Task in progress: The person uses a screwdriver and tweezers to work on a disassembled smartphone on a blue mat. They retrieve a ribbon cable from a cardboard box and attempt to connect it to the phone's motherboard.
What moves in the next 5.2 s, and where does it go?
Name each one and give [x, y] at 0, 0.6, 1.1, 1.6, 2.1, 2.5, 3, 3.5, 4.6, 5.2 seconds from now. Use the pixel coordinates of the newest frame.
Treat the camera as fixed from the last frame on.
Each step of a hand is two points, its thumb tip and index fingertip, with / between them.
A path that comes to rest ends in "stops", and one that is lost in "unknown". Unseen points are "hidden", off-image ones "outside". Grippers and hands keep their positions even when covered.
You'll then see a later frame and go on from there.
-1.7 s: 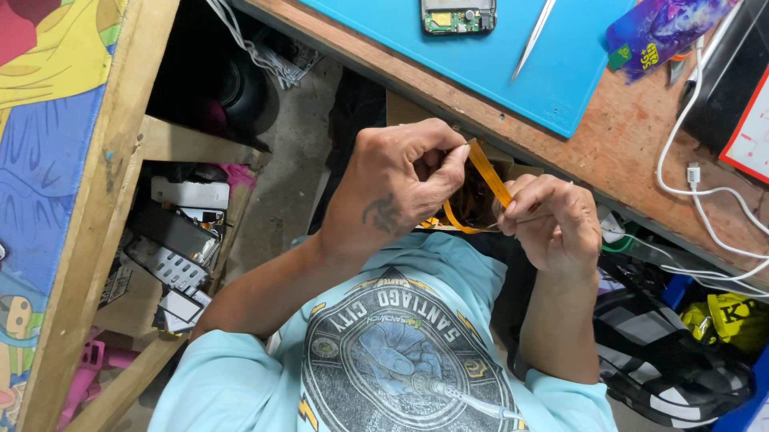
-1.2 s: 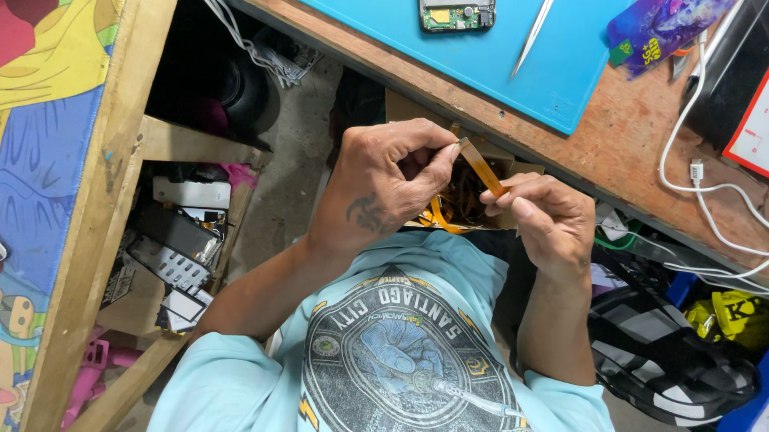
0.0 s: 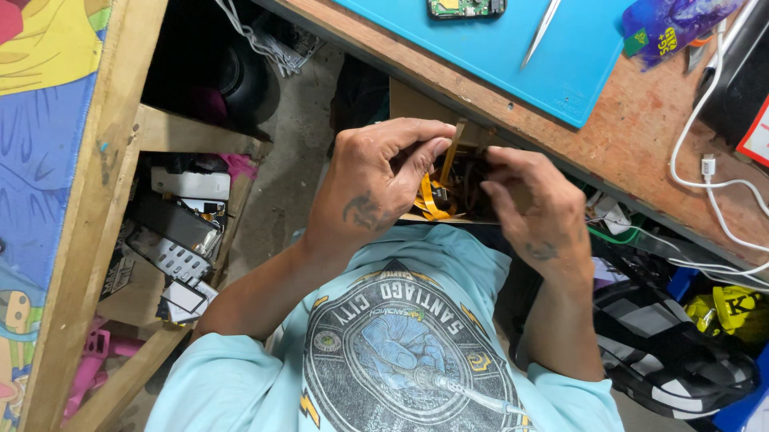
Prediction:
orange ribbon cable with dark back: hidden hidden hidden hidden hidden [470, 180] [492, 171] [507, 171] [499, 183] [501, 193]
orange L-shaped ribbon cable: [428, 198] [422, 198] [431, 218] [431, 214] [431, 207] [429, 213] [428, 221] [431, 224] [441, 229] [443, 284]
left hand: [444, 144]/[450, 127] [441, 149]/[457, 122] [459, 165]/[456, 154] [458, 163]/[457, 152] [454, 160]/[451, 147] [452, 165]/[449, 152] [457, 169]/[455, 156] [462, 174]/[460, 162] [470, 187]/[462, 180] [487, 242]/[487, 230]
right hand: [485, 187]/[493, 153] [497, 190]/[512, 166] [506, 190]/[516, 162] [505, 175]/[509, 160] [455, 198]/[465, 183] [482, 188]/[485, 174] [501, 178]/[500, 162] [517, 170]/[521, 163] [515, 177]/[523, 166] [511, 197]/[501, 183]

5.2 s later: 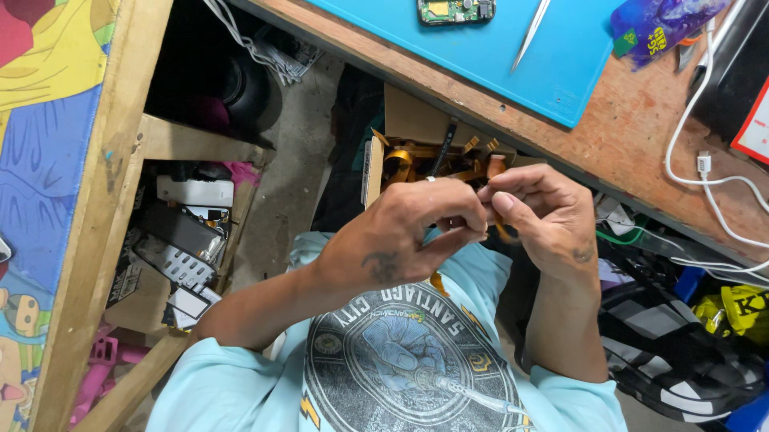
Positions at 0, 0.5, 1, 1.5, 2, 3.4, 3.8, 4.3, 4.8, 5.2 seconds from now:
orange ribbon cable with dark back: [496, 192] [497, 202] [495, 198] [497, 198] [487, 182] [484, 196] [477, 203] [475, 211] stops
orange L-shaped ribbon cable: [437, 282] [460, 216] [462, 204] [460, 192] [436, 243] [464, 211] stops
left hand: [481, 240]/[479, 228] [470, 177]/[475, 168] [462, 178]/[463, 173] [473, 189]/[475, 184] [475, 194]/[485, 168] [473, 181]/[472, 167] [475, 171]/[471, 165] [468, 170]/[467, 157] [461, 176]/[466, 150] [467, 172]/[465, 157]
right hand: [506, 196]/[496, 182] [495, 203]/[507, 177] [493, 208]/[504, 172] [494, 208]/[511, 174] [491, 182]/[495, 168] [493, 182]/[517, 171] [485, 184]/[493, 182] [480, 181]/[482, 189] [482, 181]/[487, 187] [491, 172]/[494, 178]

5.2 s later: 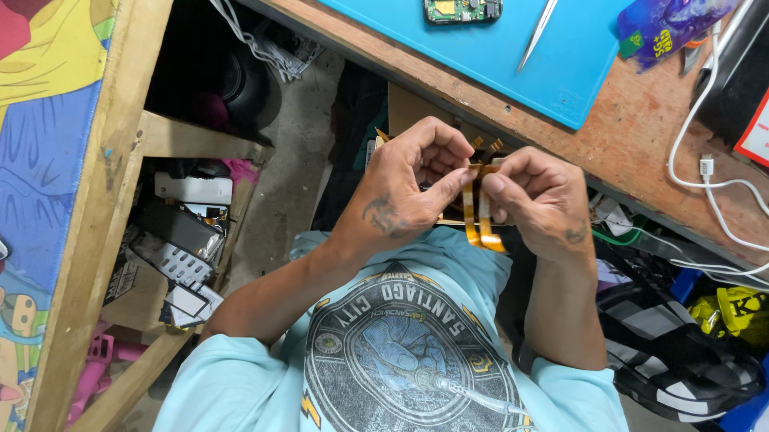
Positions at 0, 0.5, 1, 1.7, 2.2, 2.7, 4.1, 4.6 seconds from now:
cardboard box of ribbon cables: [463, 150] [463, 150] [463, 150] [448, 171] [431, 178] [339, 188] [184, 299] [175, 306]
orange ribbon cable with dark back: [485, 210] [567, 25] outside stops
orange L-shaped ribbon cable: [469, 210] [442, 191] [423, 199] hidden hidden hidden hidden hidden
left hand: [472, 173]/[471, 158] [438, 149]/[440, 139] [439, 176]/[448, 160] [380, 256]/[351, 221] [385, 215]/[355, 225] [287, 223]/[283, 214] [184, 327]/[189, 322] [116, 335]/[101, 345]
right hand: [497, 174]/[499, 180] outside [581, 69]/[587, 57] [534, 199]/[520, 157] [495, 215]/[498, 178] [413, 240]/[420, 176] [240, 300]/[191, 280] [274, 240]/[253, 216]

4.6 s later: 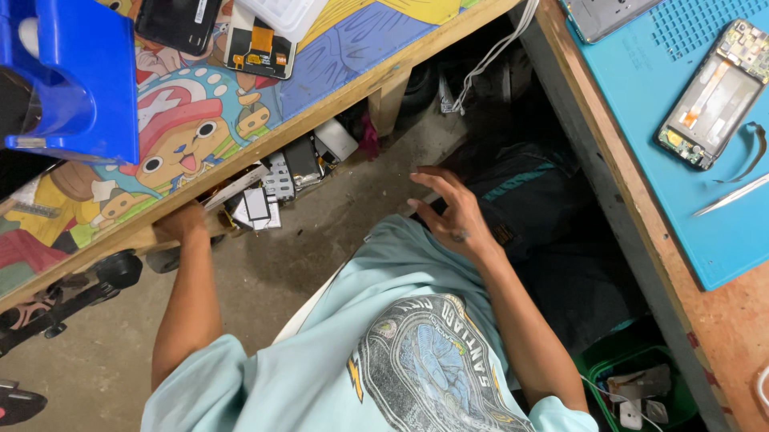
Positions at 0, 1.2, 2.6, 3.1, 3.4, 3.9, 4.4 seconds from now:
cardboard box of ribbon cables: [234, 188] [253, 161] stops
orange ribbon cable with dark back: [755, 151] [755, 151] outside outside outside outside outside
left hand: [183, 175]/[162, 174] [392, 190]/[394, 179] outside outside outside outside outside
right hand: [411, 203]/[414, 174] [751, 197]/[767, 191] outside outside outside outside outside

